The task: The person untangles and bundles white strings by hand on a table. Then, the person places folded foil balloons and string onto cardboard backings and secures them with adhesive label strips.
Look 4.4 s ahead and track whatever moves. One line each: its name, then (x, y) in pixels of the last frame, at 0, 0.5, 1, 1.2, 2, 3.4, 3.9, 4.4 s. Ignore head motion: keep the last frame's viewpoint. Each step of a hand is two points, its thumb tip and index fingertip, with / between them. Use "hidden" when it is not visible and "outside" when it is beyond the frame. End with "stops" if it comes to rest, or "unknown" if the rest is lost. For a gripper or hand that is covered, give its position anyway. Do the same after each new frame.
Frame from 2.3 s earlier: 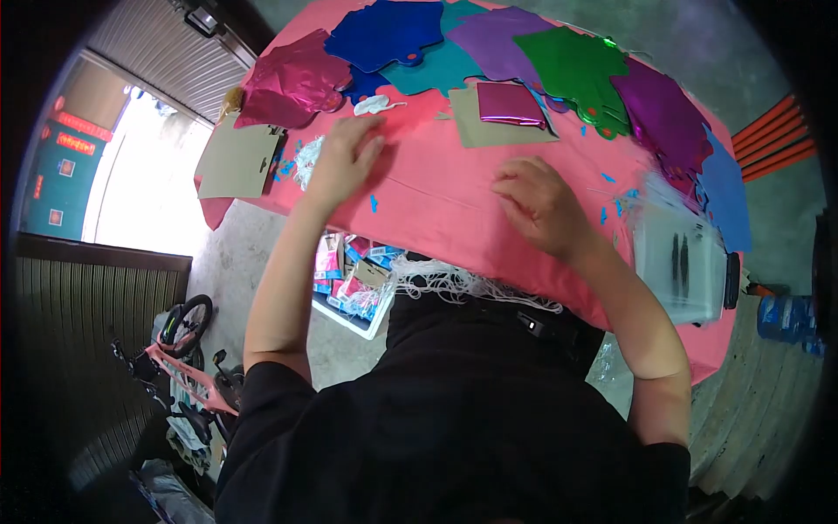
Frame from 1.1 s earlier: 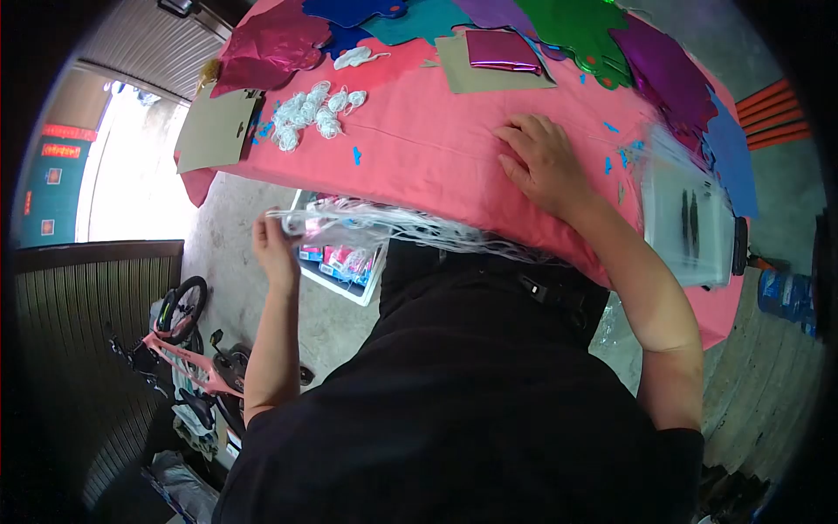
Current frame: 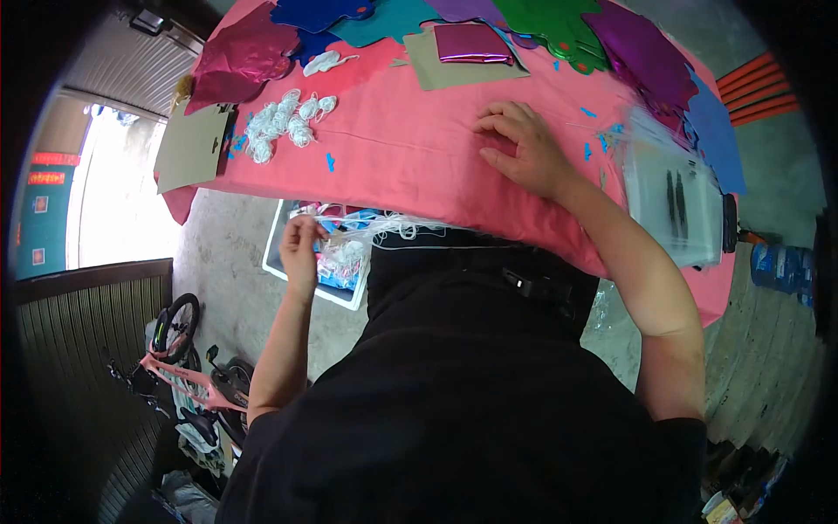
bundle of long white strings: (373, 228) (425, 228) (438, 245) (415, 195) (469, 248) (477, 246) (440, 231) (440, 231)
folded magenta foil balloons: (471, 43) (471, 43) (471, 43) (471, 43) (471, 43) (471, 43) (471, 43) (489, 47)
left hand: (317, 222)/(321, 225) (403, 230)/(401, 206) (380, 233)/(384, 227) (336, 170)/(350, 146) (392, 252)/(396, 228) (402, 241)/(394, 235) (409, 215)/(407, 208) (484, 60)/(487, 31)

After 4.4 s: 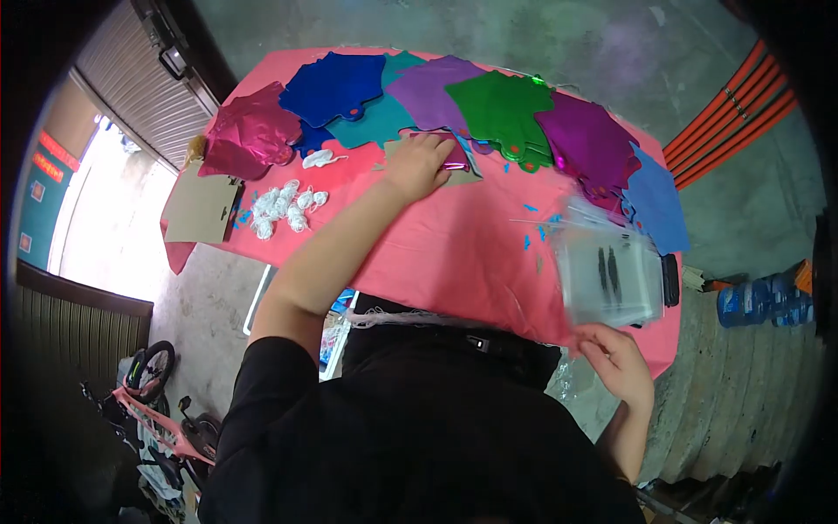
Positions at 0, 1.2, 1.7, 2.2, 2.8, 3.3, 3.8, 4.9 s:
folded magenta foil balloons: (452, 155) (473, 221) (470, 246) (465, 256) (460, 253) (454, 272) (457, 284) (535, 237)
cardboard backing with blue label edge: (456, 177) (456, 177) (456, 177) (456, 177) (456, 177) (456, 177) (456, 177) (418, 178)
left hand: (446, 169)/(449, 143) (451, 196)/(463, 183) (435, 207)/(446, 200) (441, 217)/(448, 219) (439, 234)/(447, 230) (441, 230)/(449, 232) (447, 248)/(448, 251) (417, 217)/(420, 207)
right hand: (584, 346)/(574, 335) (492, 195)/(484, 170) (496, 210)/(482, 198) (503, 241)/(488, 242) (496, 221)/(485, 228) (482, 257)/(476, 258) (480, 265)/(474, 265) (565, 247)/(556, 242)

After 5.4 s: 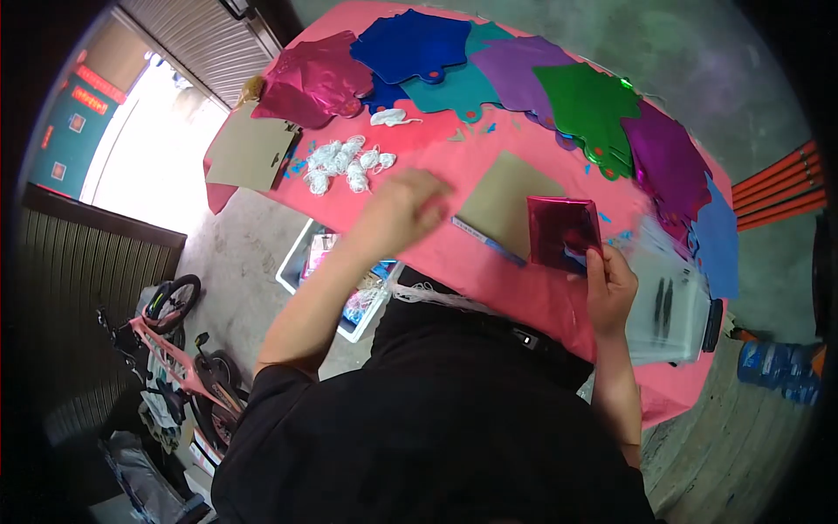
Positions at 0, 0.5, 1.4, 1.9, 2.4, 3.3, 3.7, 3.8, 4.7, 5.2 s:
folded magenta foil balloons: (564, 234) (575, 228) (573, 218) (572, 212) (508, 208) (518, 211) (525, 215) (529, 216) (525, 243) (524, 247)
cardboard backing with blue label edge: (505, 204) (505, 204) (505, 204) (505, 204) (525, 181) (525, 186) (534, 188) (532, 187) (479, 204) (482, 202)
small coil of white string: (386, 160) (461, 162) (503, 222) (507, 225) hidden hidden hidden hidden hidden hidden
left hand: (436, 208)/(441, 193) (456, 174)/(457, 165) (478, 225)/(501, 221) (481, 236)/(500, 231) (475, 248)/(475, 238) (486, 232)/(483, 217) (505, 209)/(518, 191) (507, 213)/(525, 196) (515, 254)/(531, 227) (513, 261)/(537, 234)

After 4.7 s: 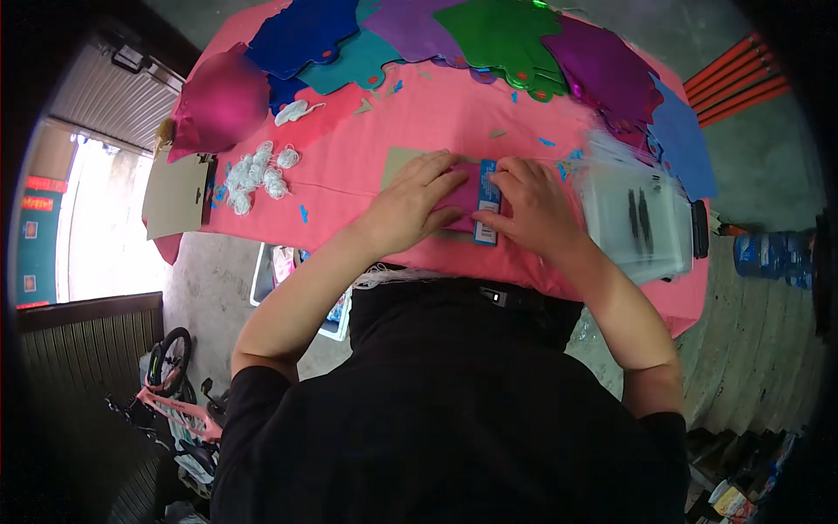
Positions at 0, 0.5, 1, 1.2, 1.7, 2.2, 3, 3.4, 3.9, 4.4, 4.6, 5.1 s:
folded magenta foil balloons: (461, 194) (462, 198) (459, 205) (462, 208) (459, 209) (481, 216) (483, 209) (482, 212) (494, 218) (495, 222) stops
cardboard backing with blue label edge: (406, 168) (409, 164) (407, 164) (407, 164) (412, 169) (421, 178) (418, 177) (417, 176) (430, 177) (437, 172) stops
thin white straw: hidden hidden hidden hidden hidden hidden (509, 169) (487, 167) (445, 164) (450, 165) stops
left hand: (454, 209)/(461, 174) (453, 216)/(471, 180) (456, 221)/(478, 184) (457, 225)/(483, 188) (465, 234)/(498, 203) (486, 244)/(516, 212) (489, 244)/(511, 209) (484, 244)/(508, 208) (497, 232)/(512, 202) (593, 168)/(585, 153) (597, 167)/(588, 163) (606, 166)/(605, 164)
right hand: (483, 214)/(495, 179) (485, 213)/(497, 175) (485, 215)/(495, 173) (483, 226)/(496, 173) (512, 210)/(522, 170) (543, 156)/(546, 152) (518, 184)/(523, 179) (514, 179)/(507, 172) (483, 232)/(496, 153) (473, 240)/(491, 163) stops

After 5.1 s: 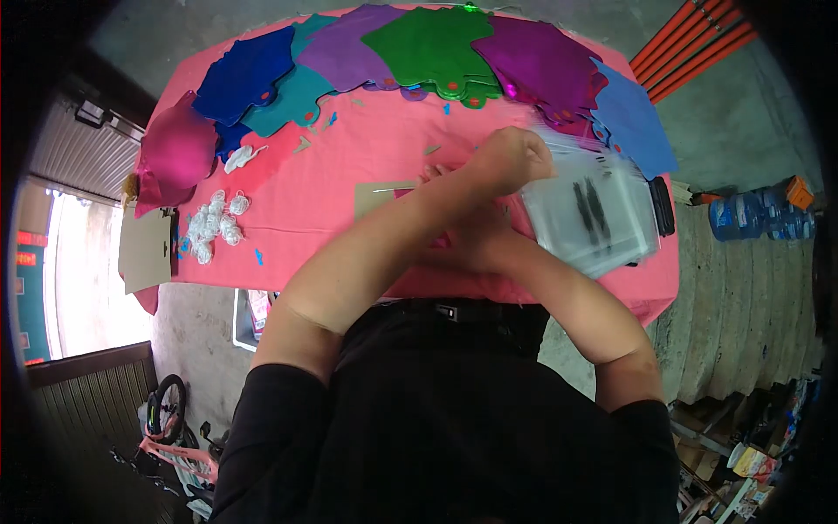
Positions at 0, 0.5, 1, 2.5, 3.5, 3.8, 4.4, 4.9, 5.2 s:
folded magenta foil balloons: (440, 240) (418, 222) hidden (417, 223) hidden hidden (393, 200) (382, 201) (371, 201)
cardboard backing with blue label edge: (375, 198) (381, 232) hidden (381, 225) hidden hidden (364, 193) (353, 180) (337, 169)
thin white straw: (386, 190) hidden hidden hidden hidden hidden (370, 165) (357, 166) (350, 168)
clear plastic bag with printed text: (587, 206) (515, 105) (286, 203) (295, 185) (298, 188) (298, 187) (296, 193) (298, 189) (300, 196)
left hand: (546, 162)/(545, 160) (430, 86)/(434, 90) (251, 158)/(246, 155) (357, 234)/(357, 218) (333, 205)/(323, 195) (334, 200)/(326, 197) (346, 202)/(338, 199) (351, 193)/(342, 192) (350, 198)/(343, 192)

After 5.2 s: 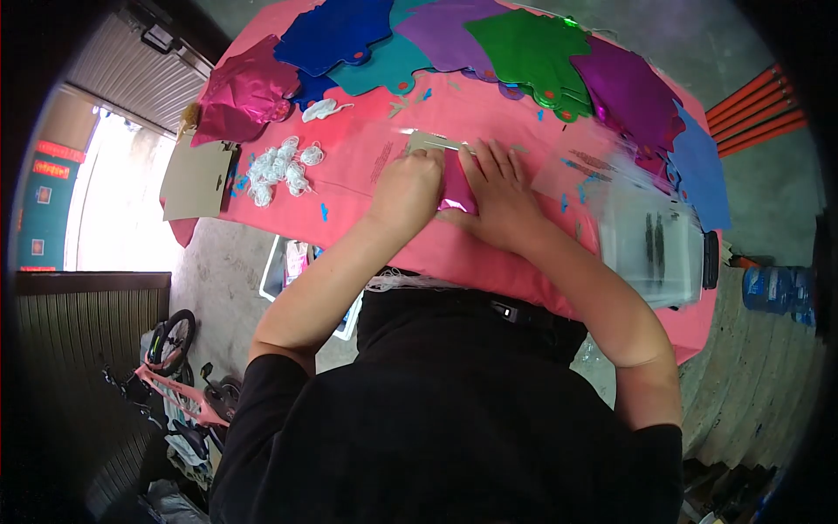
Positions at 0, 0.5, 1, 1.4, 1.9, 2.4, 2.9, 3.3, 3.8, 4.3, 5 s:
folded magenta foil balloons: (456, 185) (438, 175) (475, 212) (456, 212) (456, 210) (457, 209) (466, 228) (455, 185) (458, 224) (437, 187) (431, 175)
cardboard backing with blue label edge: (428, 144) (409, 138) (443, 207) (435, 216) (453, 209) (454, 209) (414, 172) (413, 183) (400, 190) (419, 174) (421, 156)
thin white straw: (441, 147) hidden hidden hidden hidden hidden hidden (424, 165) (414, 168) hidden hidden
clear plastic bag with printed text: (385, 161) (370, 158) (428, 208) (438, 212) (449, 209) (453, 209) (434, 194) (432, 189) (420, 197) (431, 185) (427, 169)
left hand: (435, 176)/(430, 169) (425, 180)/(424, 167) (439, 243)/(451, 174) (448, 250)/(457, 158) (450, 254)/(457, 154) (453, 251)/(470, 171) (460, 220)/(480, 205) (457, 245)/(467, 243) (467, 240)/(474, 219) (465, 249)/(474, 210) (440, 227)/(445, 204)
right hand: (446, 213)/(467, 147) (430, 204)/(444, 139) (475, 246)/(488, 174) (447, 243)/(468, 167) (487, 228)/(491, 179) (493, 240)/(487, 206) (491, 251)/(491, 210) (493, 258)/(494, 212) (482, 253)/(480, 203) (507, 228)/(499, 187) (494, 209)/(491, 197)

